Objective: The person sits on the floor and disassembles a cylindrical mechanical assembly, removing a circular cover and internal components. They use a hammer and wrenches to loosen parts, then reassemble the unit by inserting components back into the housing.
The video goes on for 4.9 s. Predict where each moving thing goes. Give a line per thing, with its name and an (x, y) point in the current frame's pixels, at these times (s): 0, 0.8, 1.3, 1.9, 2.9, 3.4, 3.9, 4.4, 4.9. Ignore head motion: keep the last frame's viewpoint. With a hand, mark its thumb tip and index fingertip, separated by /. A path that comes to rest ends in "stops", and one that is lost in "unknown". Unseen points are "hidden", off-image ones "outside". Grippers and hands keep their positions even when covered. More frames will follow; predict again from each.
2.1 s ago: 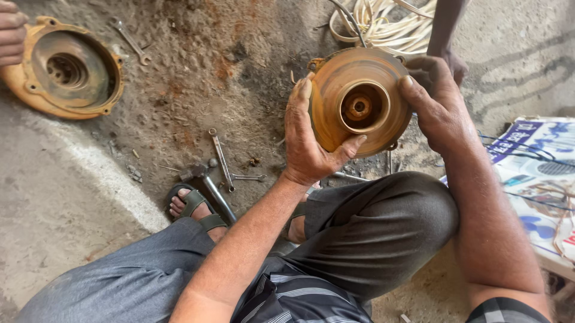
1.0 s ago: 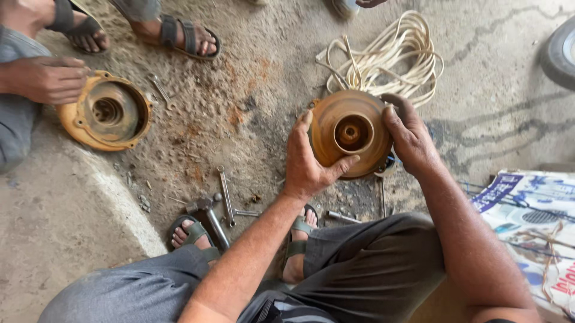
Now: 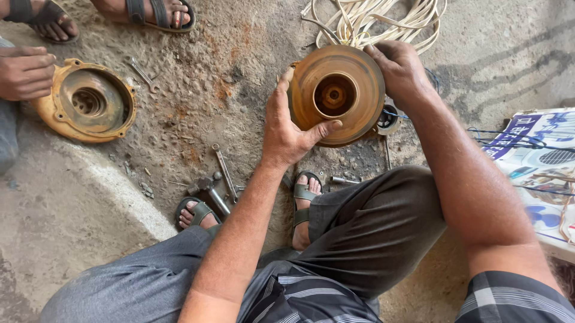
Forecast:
rusty cylindrical pump motor with impeller: (337, 97) (336, 99) (333, 102) (328, 103) (327, 105) (328, 112) stops
left hand: (338, 129)/(289, 72) (331, 111)/(315, 87) (315, 109)/(322, 91) (300, 88)/(310, 88) (280, 120)/(302, 98) (288, 120)/(299, 125) (285, 125)/(291, 126) (315, 145)/(307, 80) (326, 119)/(306, 88)
right hand: (368, 47)/(361, 54) (357, 47)/(355, 55) (355, 51)/(355, 59) (354, 54)/(356, 62) (354, 57)/(356, 62) (355, 66)/(356, 72) stops

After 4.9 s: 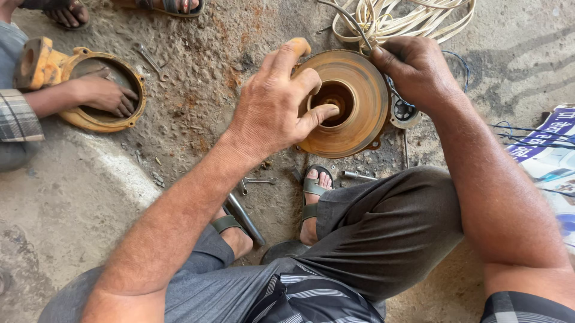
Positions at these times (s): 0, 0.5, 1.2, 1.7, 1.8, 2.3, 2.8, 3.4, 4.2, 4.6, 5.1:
rusty cylindrical pump motor with impeller: (343, 104) (345, 106) (340, 105) (340, 103) (335, 103) (343, 102) (313, 89) (327, 91) (332, 105) (328, 102) (313, 89)
left hand: (337, 114)/(316, 80) (323, 113)/(330, 107) (312, 107)/(316, 101) (331, 119)/(315, 95) (334, 140)/(334, 50) (362, 124)/(327, 58) (323, 93)/(276, 64) (339, 115)/(307, 66) (346, 120)/(306, 86) (344, 106)/(304, 71) (307, 73)/(277, 59)
right hand: (374, 52)/(374, 56) (370, 55)/(373, 59) (368, 54)/(370, 61) (367, 54)/(371, 57) (364, 52)/(372, 56) (372, 48)/(373, 52) (340, 39)/(350, 48) (369, 49)/(374, 61) (348, 54)/(361, 68) (337, 64)/(352, 62) (317, 29)/(324, 47)

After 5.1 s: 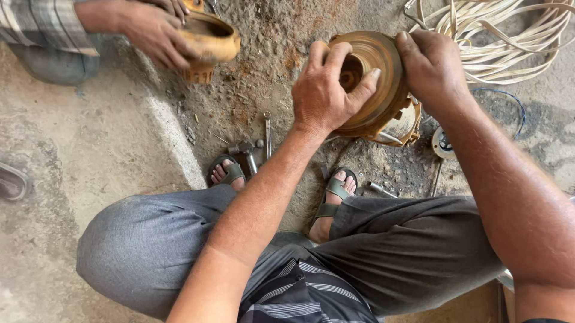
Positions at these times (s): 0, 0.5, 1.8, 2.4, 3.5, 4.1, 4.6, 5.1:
rusty cylindrical pump motor with impeller: (373, 92) (340, 92) (302, 97) (297, 98) (300, 99) (313, 102) (300, 97) (320, 97)
left hand: (374, 73)/(346, 51) (305, 58)/(292, 53) (233, 43)/(231, 68) (229, 38)/(221, 60) (234, 42)/(221, 63) (237, 42)/(231, 63) (225, 41)/(222, 58) (237, 53)/(240, 57)
right hand: (400, 32)/(396, 53) (338, 32)/(348, 51) (394, 100)/(374, 109) (387, 99)/(366, 105) (385, 105)/(371, 108) (390, 104)/(378, 101) (387, 108)/(371, 109) (403, 106)/(388, 110)

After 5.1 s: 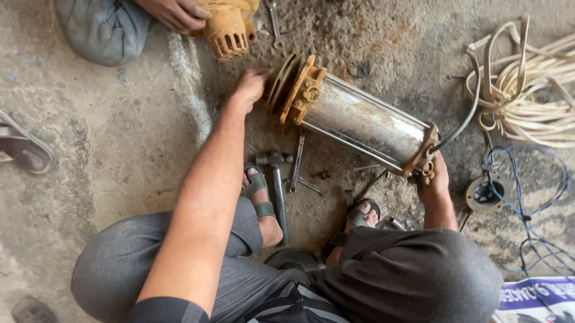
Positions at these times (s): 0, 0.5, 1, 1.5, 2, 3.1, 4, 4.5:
rusty cylindrical pump motor with impeller: (356, 118) (364, 123) (364, 123) (364, 124) (377, 120) (387, 120) (385, 114) (382, 113)
ball-peen hammer with steel handle: (279, 188) (279, 188) (279, 188) (279, 188) (279, 188) (279, 188) (292, 169) (299, 178)
left hand: (284, 60)/(283, 61) (295, 83)/(296, 78) (294, 79)/(291, 78) (295, 82)/(299, 79) (277, 63)/(290, 70) (265, 101)/(259, 110) (295, 170)/(283, 143) (311, 164)/(274, 135)
right hand: (438, 143)/(420, 142) (446, 149)/(430, 148) (450, 152)/(434, 152) (451, 155)/(435, 152) (460, 152)/(447, 153) (461, 155)/(449, 152) (460, 145)/(447, 143) (454, 145)/(444, 144)

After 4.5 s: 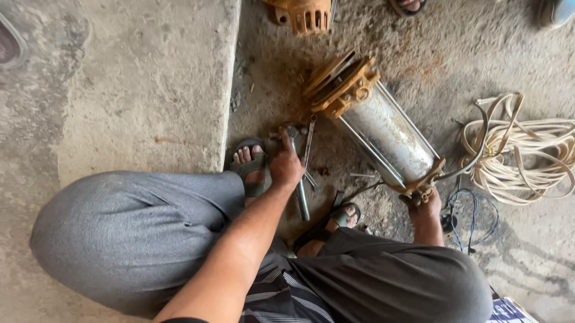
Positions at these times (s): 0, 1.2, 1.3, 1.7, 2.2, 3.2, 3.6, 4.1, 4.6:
ball-peen hammer with steel handle: (295, 166) (272, 67) (278, 75) (284, 70) (283, 76) (290, 76) (282, 71) (293, 82) (283, 81)
left hand: (304, 155)/(278, 115) (283, 59)/(266, 49) (289, 74)/(277, 64) (291, 78)/(281, 53) (290, 87)/(275, 64) (290, 87)/(286, 50) (293, 87)/(285, 47) (300, 95)/(299, 55) (284, 95)/(279, 56)

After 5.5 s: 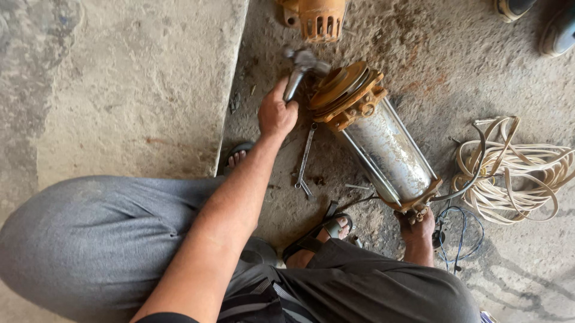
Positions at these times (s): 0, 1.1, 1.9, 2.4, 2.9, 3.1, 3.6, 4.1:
ball-peen hammer with steel handle: (294, 83) (278, 85) stops
left hand: (292, 98)/(290, 63) (348, 63)/(339, 76) (353, 61)/(348, 67) (355, 64)/(354, 72) (358, 63)/(358, 66) (360, 58)/(361, 68) (358, 69)/(367, 62) (359, 66)/(354, 72)
right hand: (421, 200)/(414, 195) (418, 200)/(411, 192) (420, 202)/(409, 193) (422, 197)/(411, 189) (444, 71)/(427, 60) (451, 53)/(428, 40) (457, 36)/(444, 38) (426, 172)/(413, 168)

